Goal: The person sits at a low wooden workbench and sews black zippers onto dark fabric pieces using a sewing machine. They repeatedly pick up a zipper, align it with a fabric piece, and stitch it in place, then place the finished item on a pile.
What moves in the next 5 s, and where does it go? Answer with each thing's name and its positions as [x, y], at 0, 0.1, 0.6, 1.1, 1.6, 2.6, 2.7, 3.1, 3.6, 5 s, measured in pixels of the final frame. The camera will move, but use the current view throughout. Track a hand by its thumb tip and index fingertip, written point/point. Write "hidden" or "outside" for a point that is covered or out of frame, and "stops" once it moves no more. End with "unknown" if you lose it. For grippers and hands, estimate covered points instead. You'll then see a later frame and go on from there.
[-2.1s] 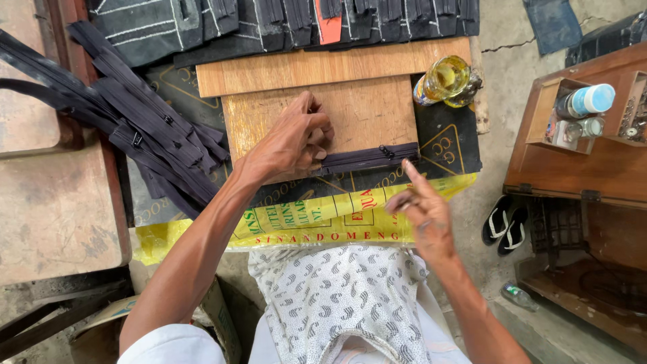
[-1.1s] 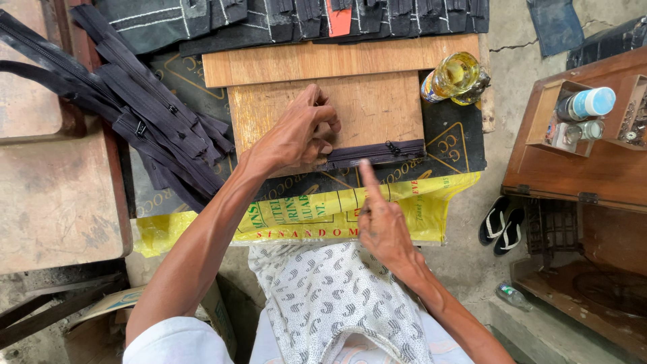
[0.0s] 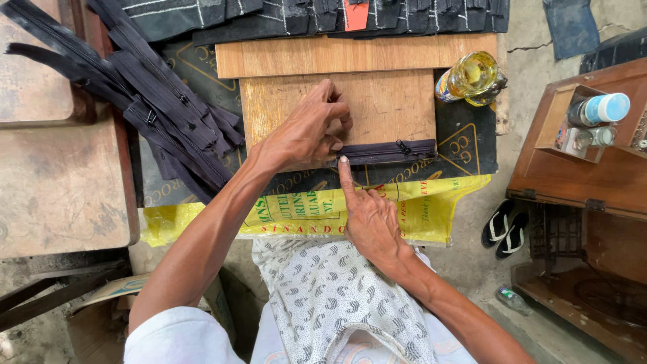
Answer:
left hand: [335, 148]/[342, 128] [335, 148]/[341, 129] [333, 146]/[342, 129] [330, 153]/[341, 143] [339, 146]/[341, 133] [335, 133]/[339, 125] [335, 145]/[340, 139] [339, 155]/[341, 146] [342, 161]/[360, 145] [328, 165]/[369, 163]
right hand: [354, 217]/[347, 159] [354, 212]/[346, 159] [353, 218]/[345, 156] [440, 165]/[437, 124] [480, 138]/[530, 72] [404, 146]/[450, 96] [406, 149]/[450, 102] [406, 151]/[445, 105] [432, 148]/[471, 113] [431, 154]/[468, 117]

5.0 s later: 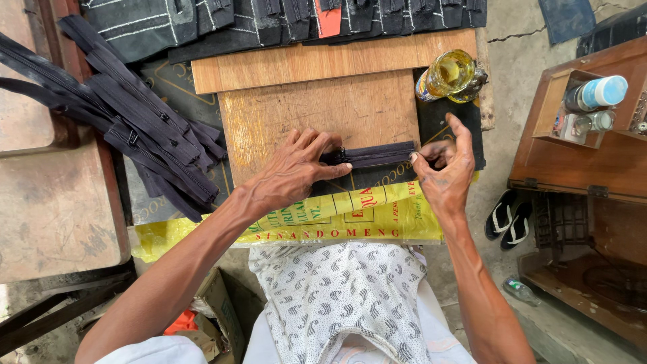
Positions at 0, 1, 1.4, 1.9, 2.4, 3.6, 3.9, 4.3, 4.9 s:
left hand: [310, 173]/[351, 170] [328, 173]/[362, 168] [323, 174]/[362, 168] [323, 171]/[362, 170] [321, 169]/[362, 169] [317, 166]/[334, 120] [302, 137]/[298, 98] stops
right hand: [414, 155]/[448, 116] [377, 164]/[440, 135] [475, 160]/[499, 128] [478, 112]/[451, 83] [493, 105]/[478, 79] [395, 217]/[419, 159] [389, 222]/[394, 160] [366, 220]/[358, 165] [378, 218]/[370, 163]

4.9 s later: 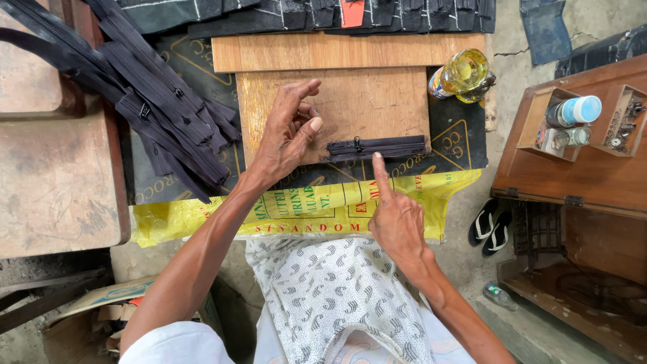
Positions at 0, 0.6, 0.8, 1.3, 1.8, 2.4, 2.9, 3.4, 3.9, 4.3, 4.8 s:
left hand: [319, 122]/[319, 81] [320, 124]/[321, 84] [320, 126]/[323, 86] [324, 143]/[333, 98] [324, 144]/[336, 100] [324, 142]/[335, 100] [323, 143]/[335, 101] [322, 142]/[335, 100] [323, 144]/[335, 102] [322, 142]/[333, 101] [319, 133]/[332, 100]
right hand: [384, 210]/[382, 154] [354, 212]/[339, 159] [347, 211]/[341, 157] [354, 208]/[338, 153] [377, 188]/[355, 169] [503, 98]/[483, 107] [436, 163]/[425, 144] [437, 177]/[424, 150] [501, 94]/[481, 87] [499, 73]/[492, 89] [393, 202]/[416, 153]

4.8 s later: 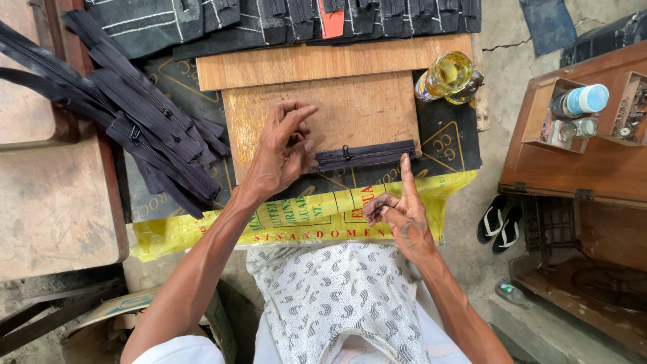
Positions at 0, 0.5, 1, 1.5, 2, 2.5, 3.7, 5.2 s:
black zipper: [366, 155] [366, 155] [366, 155] [366, 155] [366, 155] [366, 155] [366, 155] outside
left hand: [307, 143]/[316, 111] [303, 139]/[311, 106] [304, 140]/[310, 108] [303, 141]/[310, 108] [310, 155]/[316, 112] [312, 155]/[316, 113] [307, 157]/[312, 113] [143, 9]/[167, 8]
right hand: [384, 208]/[406, 157] [357, 223]/[355, 163] [364, 219]/[357, 163] [365, 217]/[360, 162] [348, 215]/[327, 166] [357, 193]/[341, 155] [349, 165]/[324, 133] outside

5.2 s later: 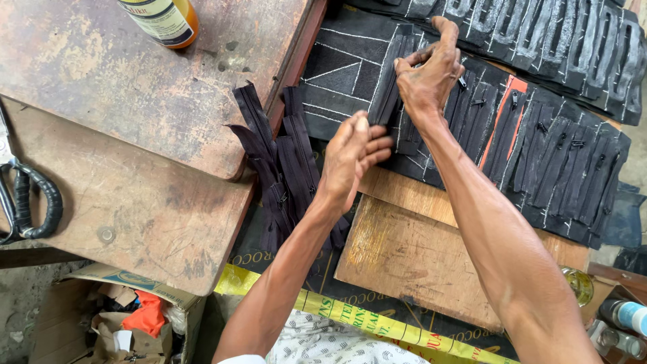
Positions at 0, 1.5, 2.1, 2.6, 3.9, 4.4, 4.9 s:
black zipper: [389, 83] [380, 96] stops
black zipper: hidden [377, 245] [392, 259] [420, 287] [486, 328] [470, 326] [468, 322]
black zipper: hidden hidden [353, 250] [327, 184] [323, 201] stops
left hand: [362, 123]/[363, 113] [375, 264]/[381, 242] [369, 278]/[373, 259] [340, 240]/[348, 218] [478, 333]/[468, 333] [482, 328]/[470, 326] [473, 322]/[459, 320]
right hand: [406, 57]/[435, 19] [391, 244]/[425, 207] [383, 277]/[420, 232] [433, 307]/[467, 255] [517, 333]/[557, 312] outside outside/[541, 356]

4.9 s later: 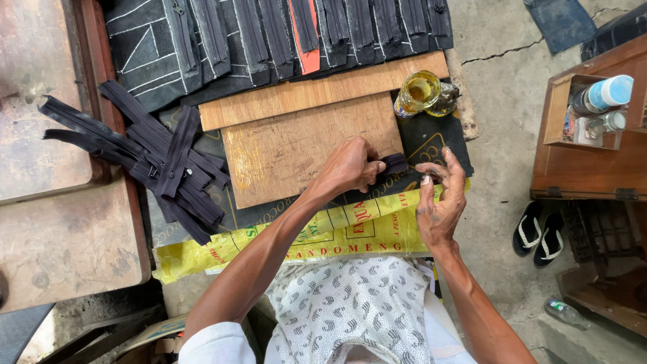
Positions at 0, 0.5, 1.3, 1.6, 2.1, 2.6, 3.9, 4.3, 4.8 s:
black zipper: [380, 169] [382, 167] [356, 170] [356, 169] [354, 171] [354, 171] [352, 172] [352, 173] [357, 169]
left hand: [381, 165]/[375, 172] [382, 165]/[373, 175] [325, 176]/[322, 172] [322, 177]/[320, 174] [321, 179]/[317, 177] [322, 181]/[317, 177] [303, 184]/[309, 158] [315, 178]/[322, 154] [318, 178]/[324, 150]
right hand: [428, 179]/[445, 151] [415, 182]/[416, 146] [392, 170]/[409, 137] [384, 171]/[404, 138] [379, 174]/[402, 139] [356, 177]/[397, 136] [380, 174]/[405, 140] [380, 174]/[408, 141] [346, 199]/[334, 182]

